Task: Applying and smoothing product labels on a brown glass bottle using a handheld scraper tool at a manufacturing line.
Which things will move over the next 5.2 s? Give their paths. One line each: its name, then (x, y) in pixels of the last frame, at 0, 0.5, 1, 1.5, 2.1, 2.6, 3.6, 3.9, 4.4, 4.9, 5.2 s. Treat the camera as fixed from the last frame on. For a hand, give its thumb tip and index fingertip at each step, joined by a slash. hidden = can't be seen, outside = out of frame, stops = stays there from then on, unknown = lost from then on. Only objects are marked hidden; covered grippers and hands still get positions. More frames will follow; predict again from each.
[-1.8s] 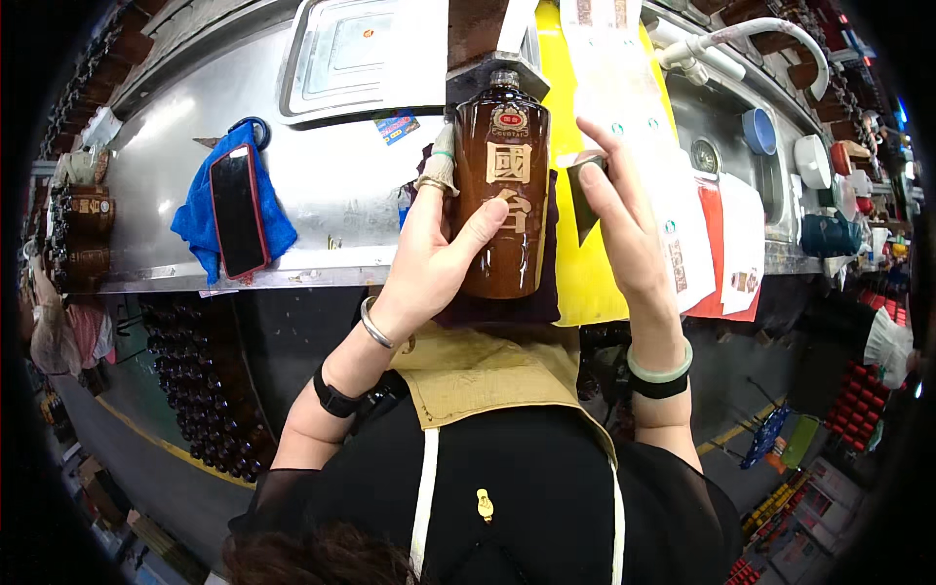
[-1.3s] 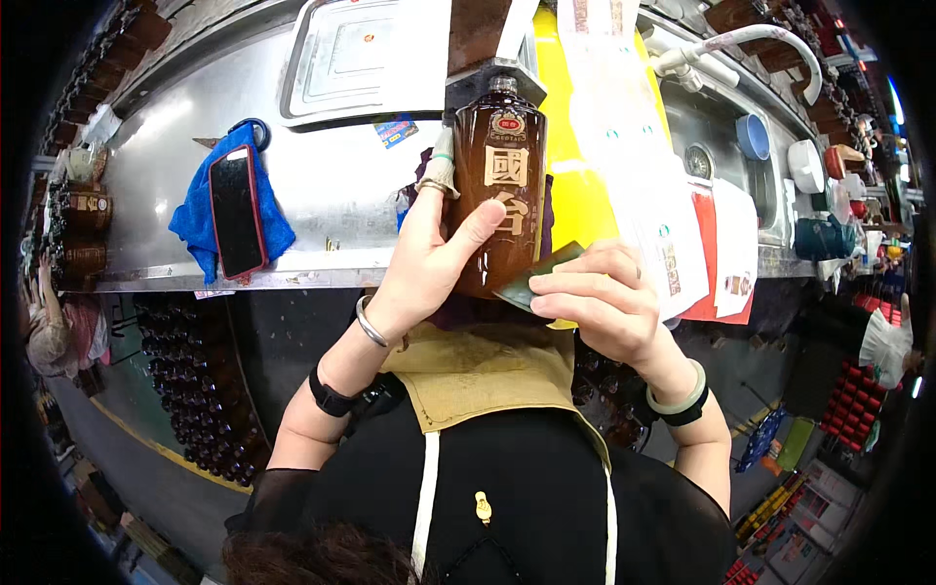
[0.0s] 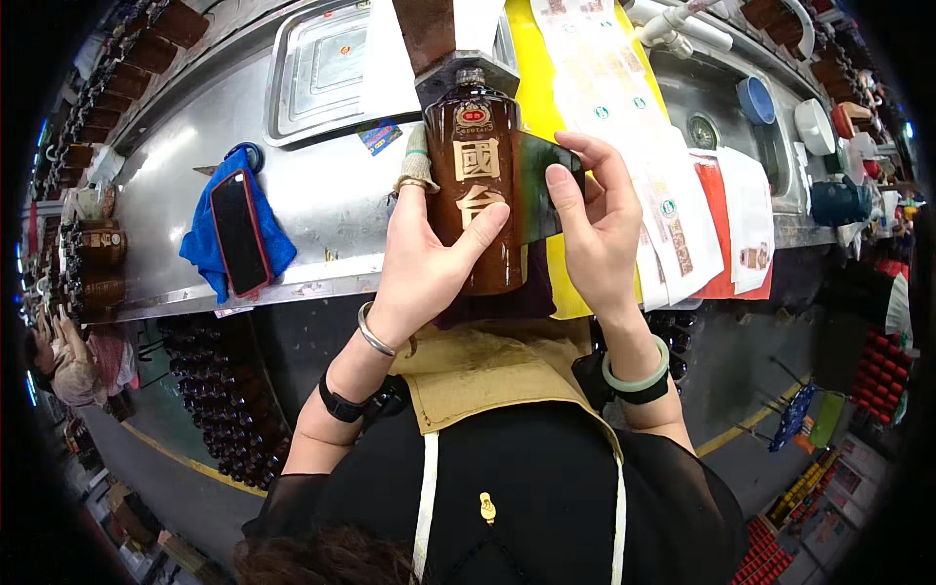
dark green scraper card: (546, 184) (539, 183) (563, 103) (533, 16) (609, 124) (579, 112) (572, 149) (501, 273) (677, 67) (696, 134) (673, 123)
left hand: (499, 208)/(448, 141) (468, 191)/(452, 148) (423, 174)/(443, 140) (461, 263)/(475, 140) (476, 215)/(488, 111) (475, 226)/(466, 112) (513, 224)/(422, 114) (455, 189)/(423, 122) (471, 258)/(475, 163) (401, 225)/(396, 146) (390, 214)/(394, 142)
right hand: (551, 171)/(561, 135) (543, 172)/(552, 147) (555, 126)/(545, 89) (534, 15)/outside (621, 108)/(623, 85) (588, 99)/(590, 77) (580, 154)/(586, 130) (546, 264)/(518, 253) (657, 52)/(656, 50) (680, 92)/(675, 103) (649, 127)/(669, 129)

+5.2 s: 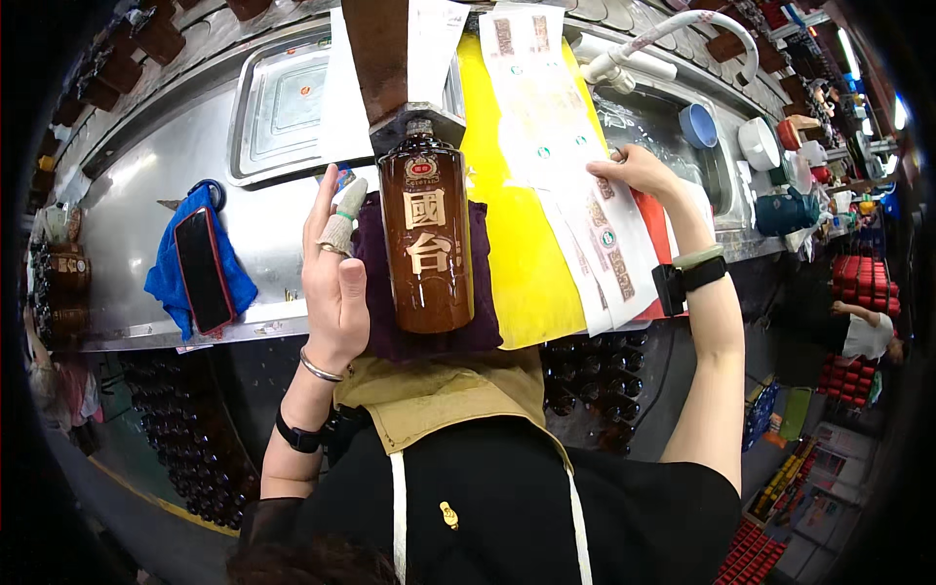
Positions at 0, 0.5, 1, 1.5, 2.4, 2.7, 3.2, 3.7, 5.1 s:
dark green scraper card: (617, 156) (615, 165) (605, 197) (537, 271) (530, 277) stops
gold label strip with green seal: (581, 142) (592, 132) (460, 222) (447, 284) stops
left hand: (350, 257)/(352, 186) (302, 247)/(344, 179) (383, 192)/(448, 175) (394, 287)/(392, 247) (380, 279)/(385, 252) (396, 286)/(386, 253) stops
right hand: (594, 161)/(614, 162) (612, 135)/(615, 145) (495, 211)/(502, 191) (487, 281)/(502, 277) (483, 280)/(492, 279) (482, 274)/(486, 277) stops

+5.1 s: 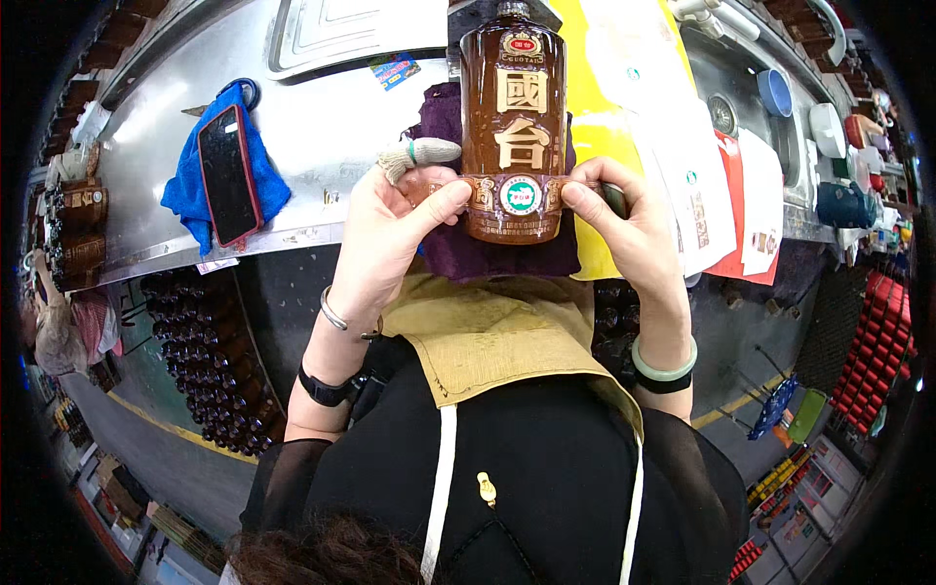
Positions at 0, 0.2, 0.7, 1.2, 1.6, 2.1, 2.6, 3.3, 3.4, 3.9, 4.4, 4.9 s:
dark green scraper card: (613, 200) (614, 200) (613, 200) (612, 199) (662, 194) (591, 226) (605, 230) (594, 209) (594, 209) (598, 208) (619, 169) (637, 183)
gold label strip with green seal: (519, 195) (520, 196) (520, 196) (521, 196) (524, 195) (535, 192) (478, 192) (510, 196) (509, 197) (514, 196) (513, 197) (496, 196)
right hand: (561, 191)/(564, 195) (561, 191)/(565, 194) (562, 192)/(565, 195) (559, 193)/(564, 195) (585, 186)/(620, 138) (525, 227)/(576, 131) (526, 235)/(558, 130) (523, 201)/(556, 141) (524, 200)/(555, 139) (545, 186)/(555, 139) (631, 164)/(643, 122) (646, 170)/(648, 139)

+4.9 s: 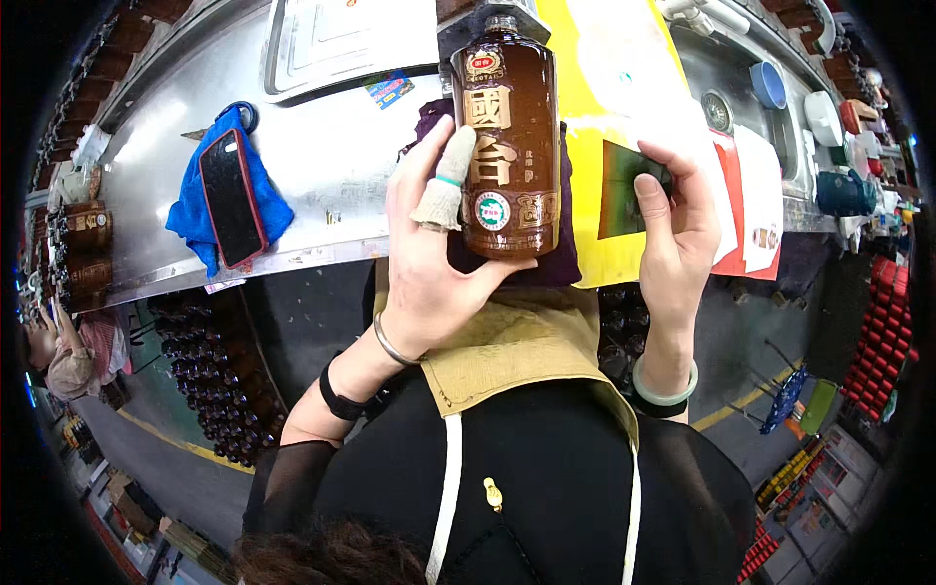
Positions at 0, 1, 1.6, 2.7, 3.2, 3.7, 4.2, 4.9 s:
dark green scraper card: (632, 190) (568, 214) (620, 223) (620, 218) (592, 225) (607, 227) (610, 223) (596, 226)
gold label strip with green seal: (493, 211) (492, 206) (501, 206) (494, 206) (494, 208) (497, 208) (533, 204) (530, 205)
left hand: (509, 245)/(468, 138) (514, 256)/(449, 144) (528, 269)/(480, 154) (519, 260)/(529, 210) (500, 246)/(480, 171) (477, 254)/(488, 231) (505, 257)/(454, 152) (477, 232)/(452, 146)
right hand: (641, 177)/(641, 146) (576, 265)/(565, 246) (629, 233)/(625, 204) (564, 205)/(570, 164) (529, 232)/(545, 177) (550, 229)/(559, 174) (558, 213)/(572, 166) (540, 228)/(553, 175)

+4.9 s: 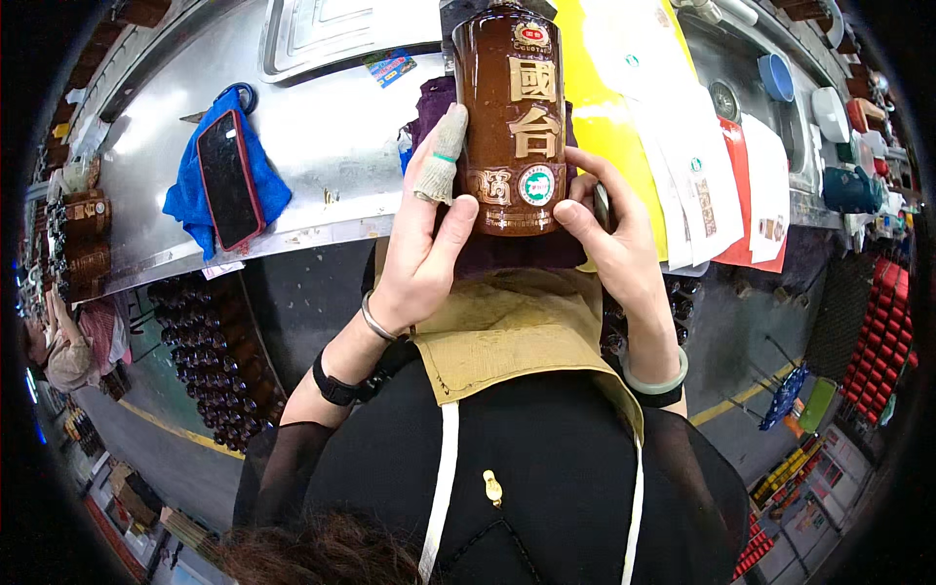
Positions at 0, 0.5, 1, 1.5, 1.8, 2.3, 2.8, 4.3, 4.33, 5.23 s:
dark green scraper card: (603, 208) (568, 205) (602, 217) (618, 194) (617, 192) (533, 227) (516, 157) (626, 221) (619, 222) (591, 215)
gold label strip with green seal: (535, 184) (514, 184) (521, 184) (511, 184) (513, 185) (521, 185) (520, 190) (535, 180) (535, 180) (550, 182)
left hand: (480, 210)/(455, 122) (486, 216)/(456, 122) (532, 232)/(457, 99) (533, 185)/(462, 94) (526, 177)/(465, 94) (481, 180)/(460, 104) (512, 209)/(451, 115) (474, 216)/(448, 142) (471, 203)/(446, 126) (498, 202)/(472, 113)
right hand: (545, 208)/(558, 155) (592, 231)/(586, 217) (609, 228)/(617, 216) (621, 208)/(636, 182) (622, 204)/(634, 178) (562, 231)/(548, 201) (544, 196)/(518, 142) (635, 212)/(649, 173) (616, 212)/(634, 170) (507, 206)/(575, 132)

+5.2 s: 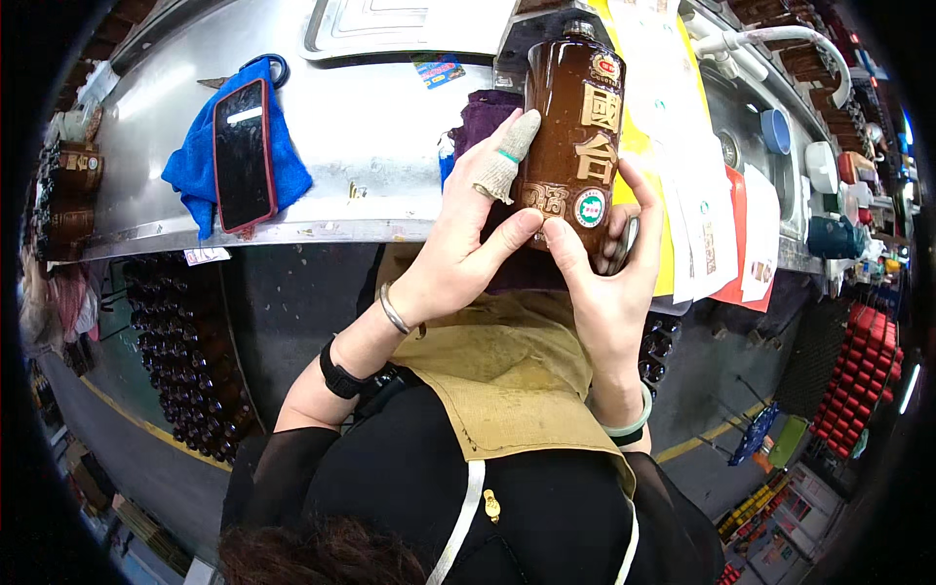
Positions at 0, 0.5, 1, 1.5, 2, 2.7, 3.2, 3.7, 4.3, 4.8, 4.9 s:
dark green scraper card: (626, 243) (653, 253) (662, 259) (630, 247) (621, 241) (637, 237) (641, 243) (619, 199) (585, 235) (525, 253) (557, 195)
gold label strip with green seal: (588, 208) (589, 207) (566, 204) (527, 196) (527, 198) (529, 200) (525, 198) (563, 206) (556, 204) (569, 206) (551, 208)
left hand: (537, 220)/(522, 130) (530, 256)/(535, 188) (516, 237)/(536, 218) (516, 239)/(532, 208) (514, 241)/(531, 213) (516, 239)/(558, 219) (515, 246)/(538, 214) (529, 231)/(517, 139) (535, 229)/(523, 137) (551, 226)/(524, 127) (554, 227)/(527, 127)
right hand: (548, 225)/(617, 164) (603, 218)/(632, 177) (636, 222)/(637, 190) (588, 219)/(615, 179) (564, 229)/(602, 173) (594, 240)/(617, 179) (663, 219)/(647, 176) (633, 238)/(631, 215) (617, 250)/(607, 228) (585, 277)/(565, 233) (593, 257)/(574, 208)

